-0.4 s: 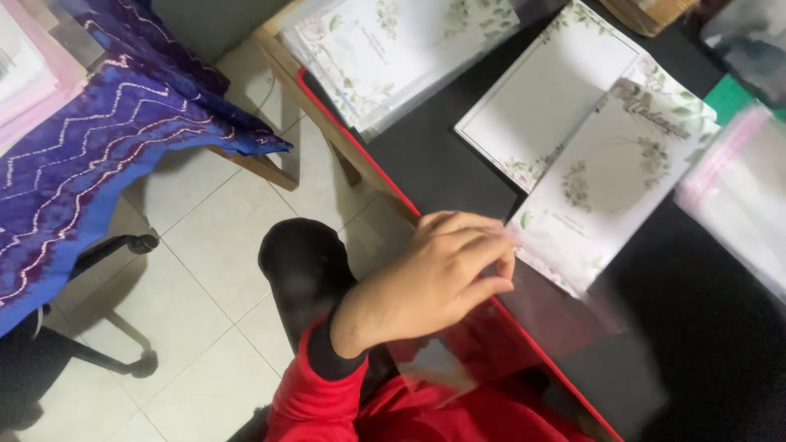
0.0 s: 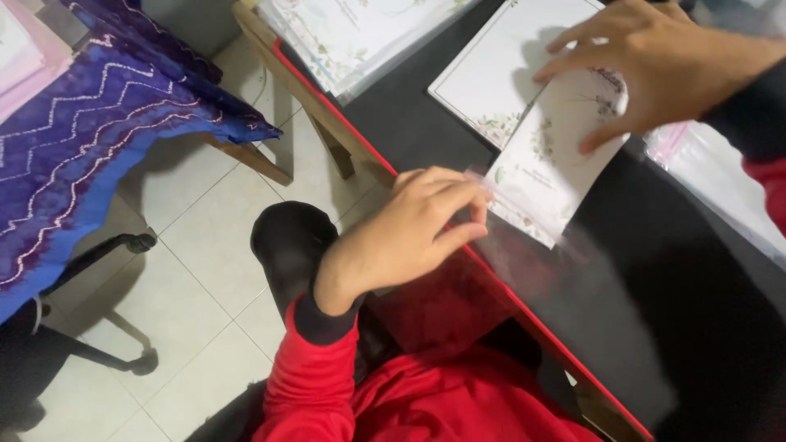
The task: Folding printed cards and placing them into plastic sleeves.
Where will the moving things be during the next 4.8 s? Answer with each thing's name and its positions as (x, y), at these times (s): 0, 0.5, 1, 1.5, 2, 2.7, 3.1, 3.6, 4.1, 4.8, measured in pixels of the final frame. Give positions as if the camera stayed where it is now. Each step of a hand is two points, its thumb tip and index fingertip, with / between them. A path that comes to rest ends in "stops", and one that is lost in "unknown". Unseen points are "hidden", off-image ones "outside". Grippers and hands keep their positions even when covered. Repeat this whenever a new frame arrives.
floral invitation card: (559, 153) (609, 164) (636, 194) (645, 169) (675, 208) (664, 147) (662, 134) (648, 167) (644, 156) (643, 177)
clear plastic sleeve: (473, 276) (465, 281) (458, 277) (444, 280) (454, 269) (481, 259) (493, 236) (486, 260) (514, 246) (545, 266)
left hand: (480, 233)/(474, 227) (485, 232)/(475, 234) (482, 234)/(470, 234) (491, 231)/(477, 231) (494, 229)/(482, 229) (503, 207)/(485, 191) (499, 206)/(486, 200) (510, 217)/(499, 209) (539, 204)/(534, 186) (528, 245)/(509, 207)
right hand: (590, 148)/(543, 70) (676, 87)/(701, 93) (710, 190)/(685, 122) (656, 125)/(642, 80) (698, 217)/(635, 191) (731, 135)/(700, 115) (722, 114)/(708, 130) (640, 154)/(646, 117) (623, 182)/(604, 138) (643, 206)/(645, 141)

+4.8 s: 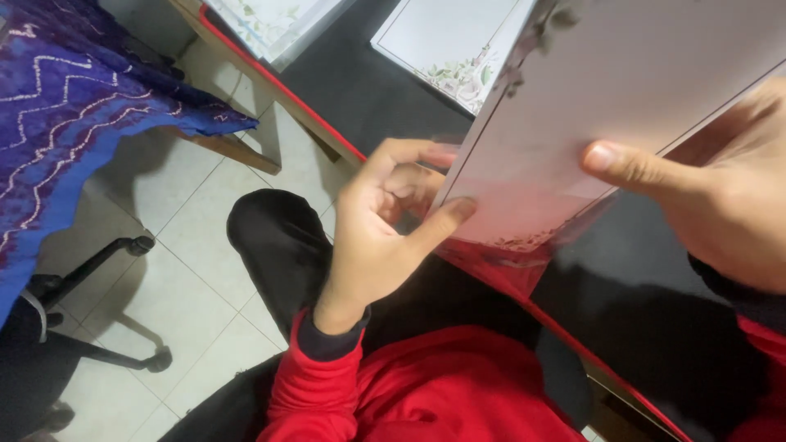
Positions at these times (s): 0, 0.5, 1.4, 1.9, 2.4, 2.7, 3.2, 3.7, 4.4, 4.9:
floral invitation card: (589, 110) (527, 116) (320, 199) (287, 229) (322, 175) (334, 158) (330, 74) outside stops
clear plastic sleeve: (510, 227) (478, 226) (331, 231) (311, 204) (317, 173) (331, 162) (329, 78) outside stops
left hand: (474, 205)/(451, 164) (433, 202)/(402, 180) (304, 223)/(285, 214) (277, 208)/(269, 207) (277, 201)/(240, 188) (309, 212)/(280, 183) unknown
right hand: (594, 145)/(596, 70) (550, 186)/(543, 129) (448, 169)/(471, 134) (439, 156)/(451, 71) (387, 180)/(397, 134) (441, 95)/(445, 59) (582, 176)/(592, 135) (603, 213)/(600, 201) (610, 200)/(613, 161) (614, 197)/(613, 166)

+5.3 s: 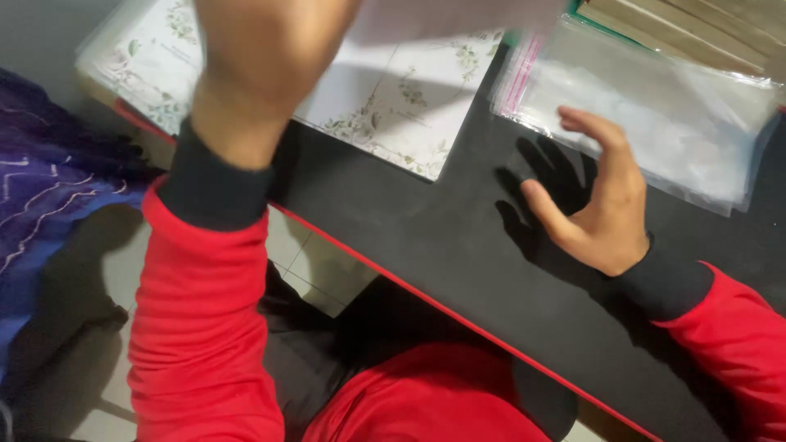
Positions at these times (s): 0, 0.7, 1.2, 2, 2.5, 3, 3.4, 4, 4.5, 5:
floral invitation card: hidden (470, 194) (541, 159) (492, 286) (416, 301) (363, 291) (473, 283) (585, 260) (541, 259) (534, 258)
right hand: (530, 184)/(564, 124) (573, 177)/(564, 178) (681, 149)/(674, 117) (585, 291)/(580, 272) (507, 251)/(541, 263) (458, 238)/(483, 237) (534, 257)/(547, 261) (642, 261)/(658, 244) (564, 317)/(544, 258) (553, 301)/(528, 264)

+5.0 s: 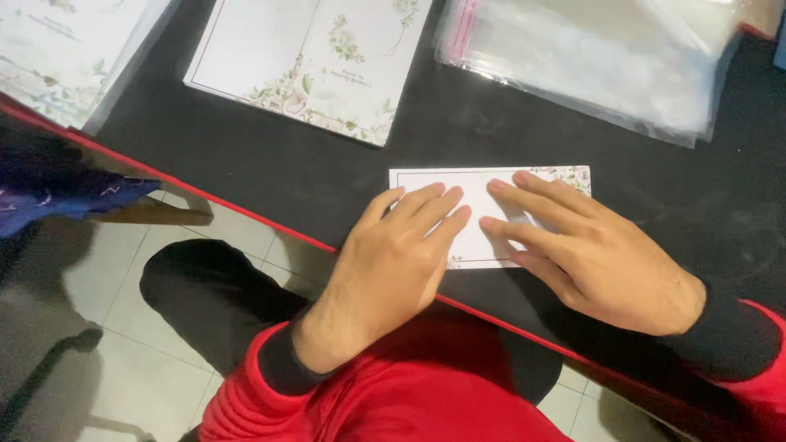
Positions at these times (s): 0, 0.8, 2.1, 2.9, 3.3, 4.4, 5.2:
clear plastic sleeve: (583, 55) (583, 55) (630, 48) (300, 254) (227, 283) (418, 193) (413, 201)
left hand: (444, 242)/(470, 211) (443, 214)/(403, 187) (522, 48)/(515, 76) (187, 234)/(216, 241) (164, 292)/(190, 306) (392, 193)/(421, 168) (372, 173)/(398, 162)
right hand: (516, 260)/(487, 224) (542, 279)/(512, 227) (529, 262)/(519, 222) (502, 204)/(498, 156) (281, 215)/(194, 119) (462, 154)/(466, 157) (478, 138)/(468, 130)

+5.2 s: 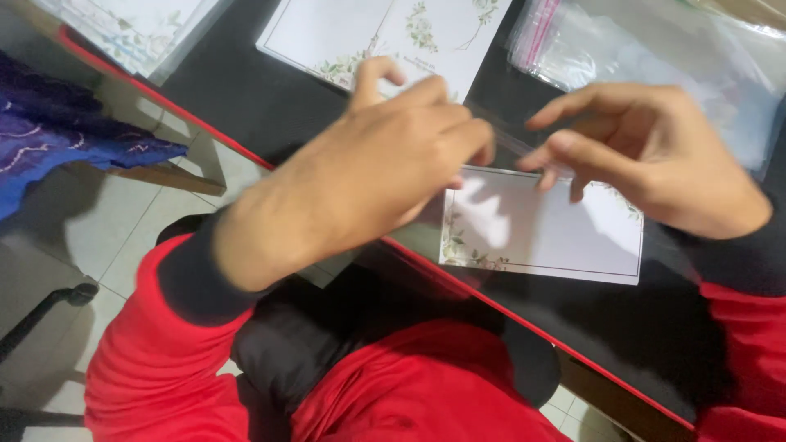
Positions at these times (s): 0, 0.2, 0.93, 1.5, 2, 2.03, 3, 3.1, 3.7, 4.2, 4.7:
floral invitation card: (540, 227) (538, 225) (773, 122) (596, 75) (556, 72) (555, 72) (501, 78) (508, 72) (483, 98) (439, 120) (379, 185)
clear plastic sleeve: (461, 203) (401, 211) (384, 235) (409, 218) (427, 220) (430, 220) (441, 211) (443, 208) (436, 221) (406, 220) (370, 201)
left hand: (433, 169)/(466, 162) (373, 192)/(375, 199) (369, 217)/(366, 228) (371, 145)/(412, 150) (406, 154)/(401, 158) (408, 152)/(400, 156) (440, 126)/(427, 77) (442, 130)/(375, 26) (393, 188)/(365, 120) (304, 194)/(312, 182) (283, 199)/(284, 204)
right hand: (547, 149)/(534, 139) (524, 226)/(526, 162) outside/(740, 47) (680, 39)/(677, 28) (631, 19)/outside (629, 17)/outside (544, 96)/(572, 81) (562, 87)/(586, 73) (552, 119)/outside (520, 140)/(613, 27) (475, 114)/(482, 108)

